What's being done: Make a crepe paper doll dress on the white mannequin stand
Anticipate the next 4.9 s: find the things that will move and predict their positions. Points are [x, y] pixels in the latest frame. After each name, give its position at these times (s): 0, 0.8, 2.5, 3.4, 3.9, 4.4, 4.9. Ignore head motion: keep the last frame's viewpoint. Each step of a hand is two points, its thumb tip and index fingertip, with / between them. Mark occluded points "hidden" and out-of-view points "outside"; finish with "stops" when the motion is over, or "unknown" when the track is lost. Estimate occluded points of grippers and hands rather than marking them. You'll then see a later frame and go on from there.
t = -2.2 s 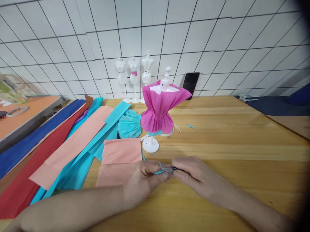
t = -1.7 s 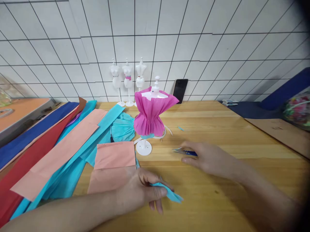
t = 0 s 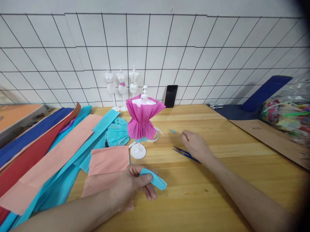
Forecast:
small turquoise crepe paper piece: [155, 179] [152, 163] [165, 182] [156, 162] [157, 162] [158, 160] [176, 162]
left hand: [155, 174]/[159, 178] [146, 162]/[149, 169] [167, 157]/[158, 175] [159, 150]/[157, 158] [158, 148]/[153, 160] [159, 152]/[153, 164] [165, 163]/[171, 167]
right hand: [183, 134]/[182, 141] [154, 166]/[159, 169] [170, 167]/[175, 169] [162, 151]/[171, 153] [161, 151]/[167, 157] [167, 155]/[170, 160] [153, 166]/[156, 170]

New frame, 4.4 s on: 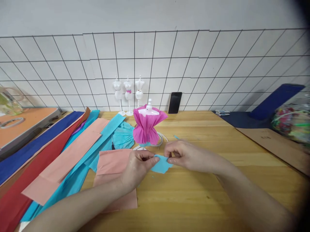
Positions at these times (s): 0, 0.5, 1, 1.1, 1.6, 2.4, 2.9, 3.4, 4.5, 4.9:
small turquoise crepe paper piece: [161, 164] [178, 167] [167, 157] [168, 159] [163, 164] [174, 203] [176, 208] [171, 201] [149, 157] [145, 147]
white mannequin stand with magenta paper dress: [146, 131] [146, 131] [146, 131] [146, 131] [146, 131] [145, 133] [141, 141] [140, 152] [148, 152] [148, 152]
left hand: [162, 157]/[156, 167] [167, 166]/[172, 171] [161, 154]/[160, 163] [165, 159]/[163, 168] [149, 168]/[149, 170] [162, 197]/[163, 204] [165, 201]/[166, 209] [164, 191]/[156, 193] [147, 160]/[143, 165] [140, 149]/[140, 154]
right hand: [170, 160]/[172, 165] [156, 170]/[159, 174] [182, 171]/[163, 148] [174, 158]/[166, 149] [163, 161]/[165, 161] [143, 155]/[145, 152] [156, 158]/[159, 159] [157, 159]/[163, 162] [150, 152]/[151, 153] [151, 147]/[154, 149]

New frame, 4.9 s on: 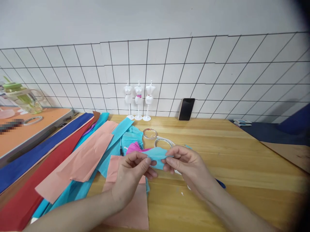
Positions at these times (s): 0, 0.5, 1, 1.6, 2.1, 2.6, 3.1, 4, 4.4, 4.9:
small turquoise crepe paper piece: [157, 155] [169, 138] [168, 138] [168, 136] [168, 136] [168, 137] [168, 136] [169, 135] [168, 135] [167, 137]
left hand: [152, 157]/[151, 163] [165, 143]/[165, 146] [162, 141]/[161, 143] [160, 141]/[159, 144] [160, 143]/[159, 146] [160, 142]/[159, 144] [158, 143]/[161, 141] [157, 143]/[160, 142] [157, 143]/[159, 142] [155, 142]/[160, 145]
right hand: [164, 157]/[167, 159] [179, 146]/[179, 146] [175, 144]/[180, 147] [173, 142]/[178, 148] [174, 144]/[178, 148] [173, 144]/[178, 147] [176, 145]/[176, 146] [178, 145]/[179, 150] stops

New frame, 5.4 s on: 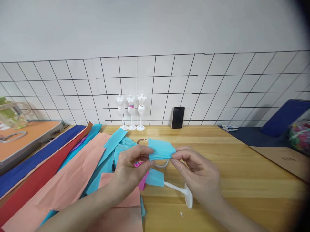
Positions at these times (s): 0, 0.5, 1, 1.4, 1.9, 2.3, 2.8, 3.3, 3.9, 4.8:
left hand: [154, 161]/[155, 154] [152, 160]/[151, 163] [148, 157]/[153, 164] [152, 159]/[156, 162] [152, 159]/[153, 160] [153, 160]/[153, 163] [151, 158]/[153, 155] [149, 158]/[154, 160] [152, 158]/[152, 161] [151, 157]/[153, 154]
right hand: [174, 158]/[173, 163] [173, 158]/[172, 164] [173, 159]/[171, 165] [173, 158]/[173, 165] [171, 159]/[172, 164] [171, 159]/[172, 164] [173, 158]/[170, 159] [173, 158]/[169, 161] [171, 159]/[171, 162] [173, 158]/[169, 157]

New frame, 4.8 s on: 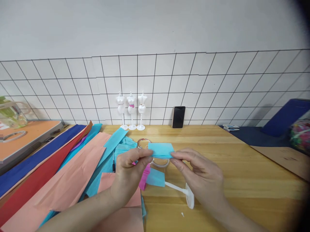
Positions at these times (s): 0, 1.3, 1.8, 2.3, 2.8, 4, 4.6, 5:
small turquoise crepe paper piece: [161, 151] [164, 155] [162, 153] [161, 154] [160, 154] [162, 159] [160, 155] [160, 156]
left hand: [152, 158]/[154, 154] [154, 161]/[155, 163] [152, 160]/[156, 155] [149, 157]/[155, 160] [150, 157]/[152, 162] [151, 161]/[152, 165] [150, 156]/[154, 157] [147, 155]/[150, 158]
right hand: [175, 158]/[171, 158] [176, 161]/[178, 167] [175, 160]/[171, 159] [176, 161]/[171, 164] [171, 158]/[170, 163] [174, 161]/[174, 166] [176, 161]/[166, 158] [176, 162]/[167, 158]

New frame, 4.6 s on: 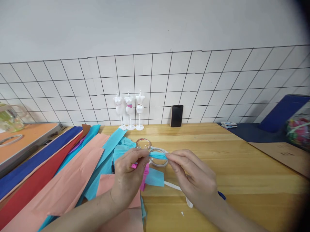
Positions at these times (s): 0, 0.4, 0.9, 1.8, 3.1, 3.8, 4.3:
small turquoise crepe paper piece: [158, 155] [158, 157] [158, 157] [159, 166] [167, 154] [180, 157] [179, 157]
left hand: [148, 156]/[152, 157] [145, 155]/[148, 159] [144, 155]/[147, 160] [155, 166]/[155, 174] [155, 160]/[153, 171] [178, 225]/[171, 231] [176, 215]/[168, 223]
right hand: [174, 161]/[164, 158] [174, 161]/[165, 158] [175, 158]/[169, 162] [165, 166]/[163, 173] [176, 153]/[175, 156] [190, 162]/[189, 161] [186, 159]/[189, 160]

